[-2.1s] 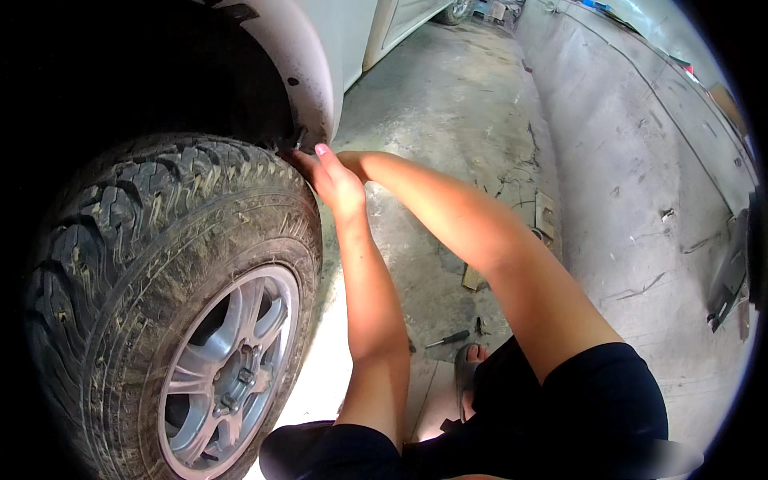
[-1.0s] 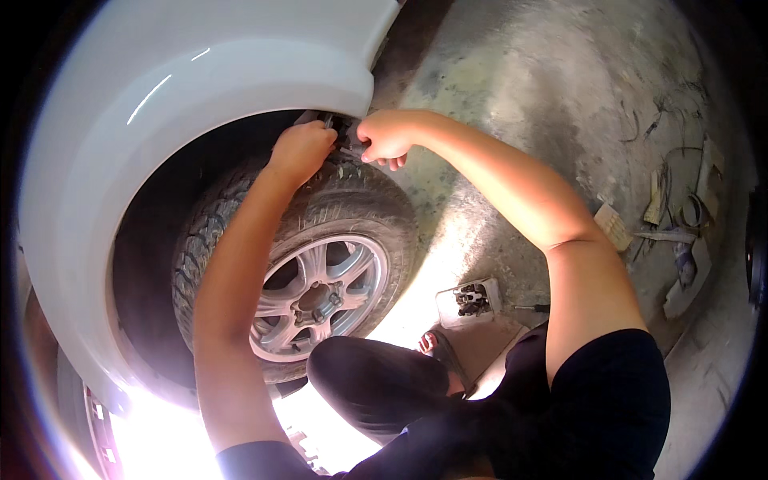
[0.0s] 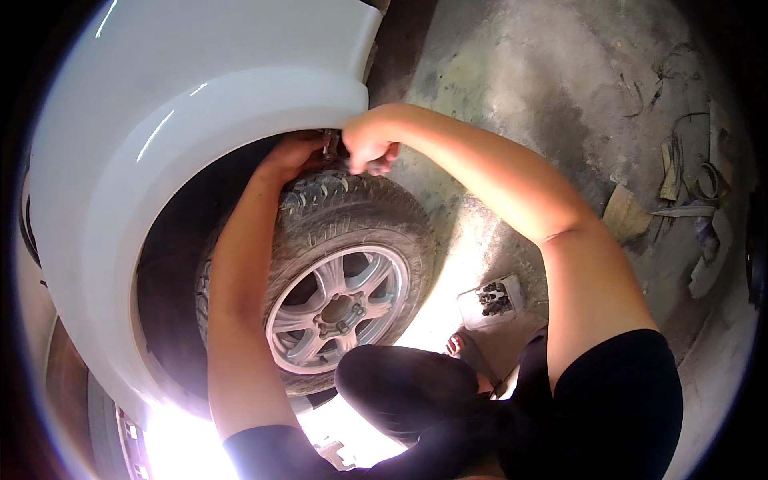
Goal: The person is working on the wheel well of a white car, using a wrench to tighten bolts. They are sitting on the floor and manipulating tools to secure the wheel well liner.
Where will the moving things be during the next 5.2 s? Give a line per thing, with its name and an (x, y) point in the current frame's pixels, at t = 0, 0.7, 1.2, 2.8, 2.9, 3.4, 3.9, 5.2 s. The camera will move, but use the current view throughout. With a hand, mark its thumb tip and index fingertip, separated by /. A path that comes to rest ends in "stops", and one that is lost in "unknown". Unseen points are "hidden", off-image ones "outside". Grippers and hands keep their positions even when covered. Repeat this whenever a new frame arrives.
ratchet wrench with black handle: (350, 163) (359, 149) (352, 149) (362, 154) (365, 155) (356, 150) stops
left hand: (329, 138)/(334, 139) (342, 120)/(343, 118) (341, 121)/(343, 120) (337, 131)/(343, 129) (341, 129)/(345, 127) stops
right hand: (357, 171)/(372, 170) (379, 158)/(378, 151) (379, 152)/(380, 149) (357, 167)/(377, 168) (367, 165)/(384, 161) (376, 154)/(371, 152) (377, 154)/(381, 152) (379, 155)/(378, 152)

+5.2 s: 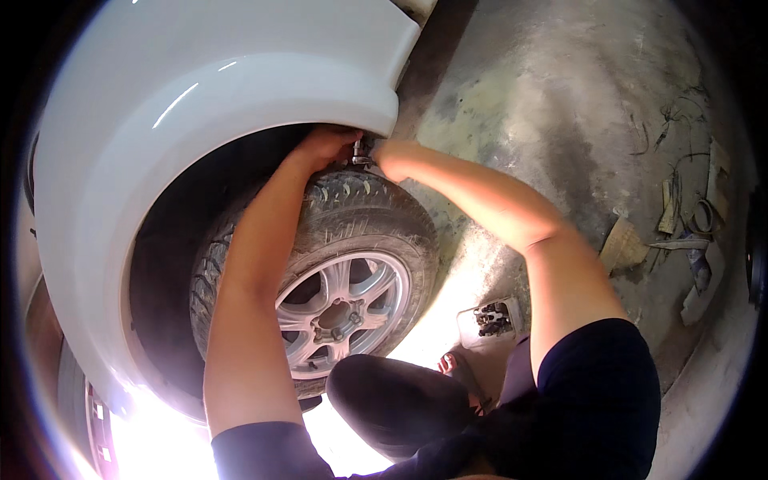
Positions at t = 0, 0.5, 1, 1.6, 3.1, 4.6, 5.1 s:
right hand: (394, 170)/(392, 167) (384, 175)/(401, 168) (379, 170)/(398, 175) (394, 175)/(405, 172) (402, 174)/(410, 171) (401, 180)/(404, 176) (397, 181)/(398, 174)

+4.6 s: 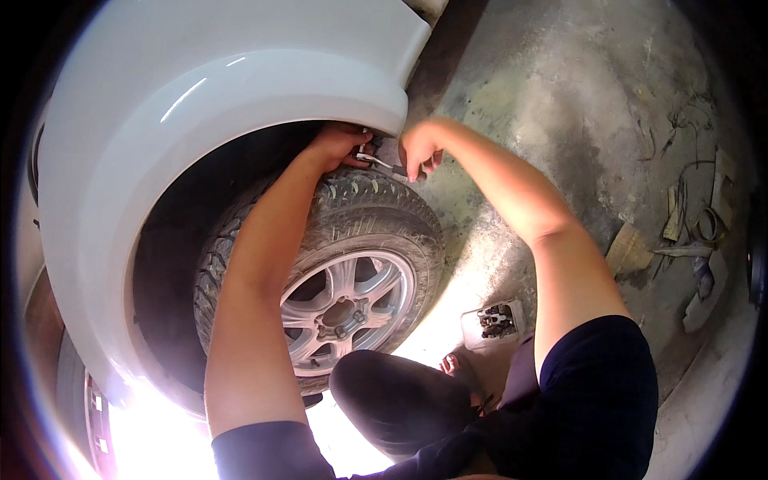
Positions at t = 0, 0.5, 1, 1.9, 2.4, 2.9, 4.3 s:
ratchet wrench with black handle: (391, 168) (388, 167) (395, 159) (393, 170) (401, 158) (469, 147) (576, 267)
long chrome socket: (362, 143) (362, 146) (365, 142) (364, 144) (369, 146) (435, 142) (580, 207)
left hand: (371, 135)/(372, 135) (371, 134)/(372, 133) (372, 134)/(373, 132) (370, 133)/(370, 130) (346, 140)/(350, 130) (338, 136)/(344, 129) (374, 132)/(378, 120)
right hand: (409, 179)/(412, 175) (405, 180)/(406, 173) (410, 170)/(413, 164) (405, 186)/(414, 185) (426, 160)/(425, 162) (478, 152)/(480, 151) (567, 280)/(561, 276)

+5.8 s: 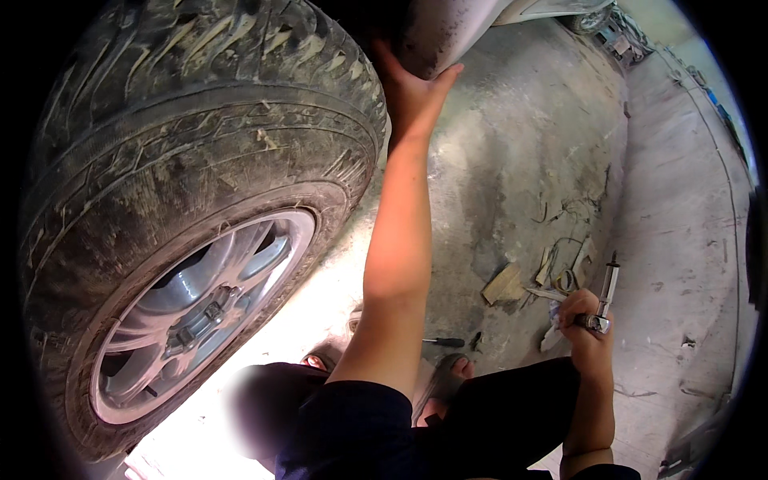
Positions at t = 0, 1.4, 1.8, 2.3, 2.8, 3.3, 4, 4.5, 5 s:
ratchet wrench with black handle: (584, 320) (441, 115) (433, 111) (405, 92) (394, 77) (392, 45) (391, 46) (398, 52) (432, 62)
long chrome socket: (610, 282) (405, 73) (401, 65) (387, 57) (393, 57) hidden hidden hidden hidden
left hand: (459, 68)/(381, 30) (435, 113)/(388, 90) (435, 124)/(395, 94) (398, 104)/(388, 85) (385, 75)/(387, 66) (386, 67)/(390, 59) (391, 48)/(389, 46) (384, 49)/(385, 47) (401, 73)/(393, 61)
right hand: (566, 330)/(571, 323) (457, 137)/(454, 124) (434, 127)/(438, 124) (413, 113)/(426, 116) (408, 98)/(421, 102) (415, 60)/(425, 52) (419, 60)/(436, 55) (408, 71)/(427, 66) (453, 62)/(470, 55)

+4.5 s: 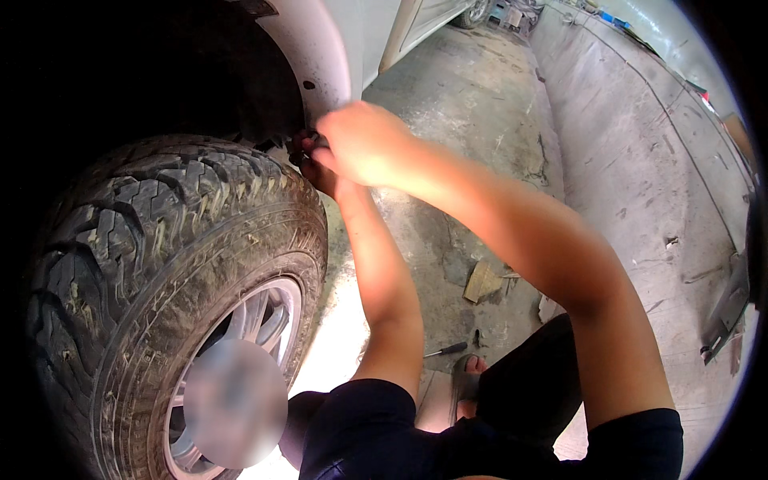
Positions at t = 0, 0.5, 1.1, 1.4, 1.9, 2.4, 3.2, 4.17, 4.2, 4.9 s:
ratchet wrench with black handle: (317, 140) (343, 137) (337, 140) (347, 135) (304, 136) (341, 173) (340, 173) (331, 160) (332, 160) (431, 231)
long chrome socket: hidden hidden hidden hidden hidden (313, 146) (311, 145) (311, 148) (312, 148) (392, 213)
left hand: (308, 140)/(308, 136) (327, 152)/(319, 143) (316, 150)/(313, 141) (318, 142)/(313, 139) (316, 139)/(316, 137) (315, 144)/(314, 140) (314, 143)/(313, 140) (316, 150)/(315, 145) (318, 150)/(316, 146) (397, 213)/(388, 209)
right hand: (325, 157)/(337, 147) (352, 137)/(363, 125) (344, 142)/(357, 130) (336, 139)/(347, 125) (314, 130)/(327, 119) (363, 188)/(365, 176) (364, 189)/(363, 180) (344, 168)/(352, 156) (346, 170)/(353, 158) (439, 238)/(439, 233)

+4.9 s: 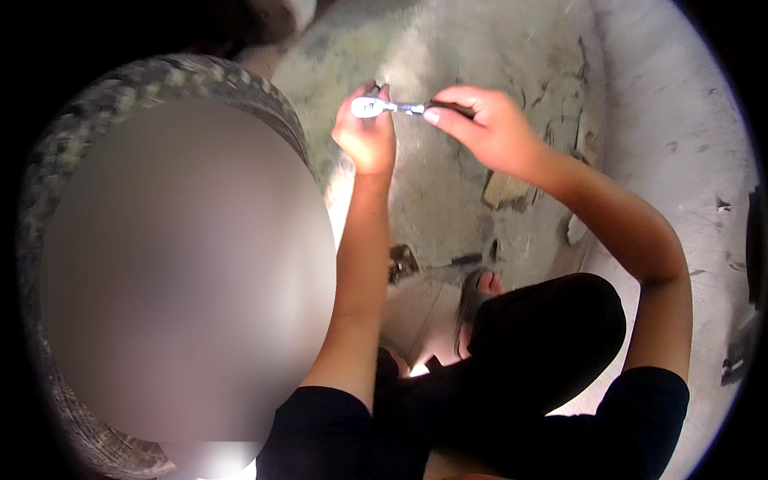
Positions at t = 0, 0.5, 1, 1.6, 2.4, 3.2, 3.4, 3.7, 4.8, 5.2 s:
ratchet wrench with black handle: (418, 109) (470, 180) (459, 243) (462, 234) stops
long chrome socket: (373, 92) (390, 234) (391, 274) hidden hidden hidden hidden hidden hidden hidden
left hand: (381, 91)/(367, 88) (393, 242)/(392, 232) (377, 294)/(385, 288) (355, 279)/(358, 270) (398, 283)/(402, 272) (390, 282)/(387, 261) (389, 283)/(386, 260) (388, 283)/(385, 258) (395, 282)/(388, 262) (396, 283)/(388, 267)
right hand: (429, 118)/(432, 113) (488, 185)/(479, 195) (465, 239)/(471, 249) (468, 231)/(470, 243) (462, 230)/(469, 244) stops

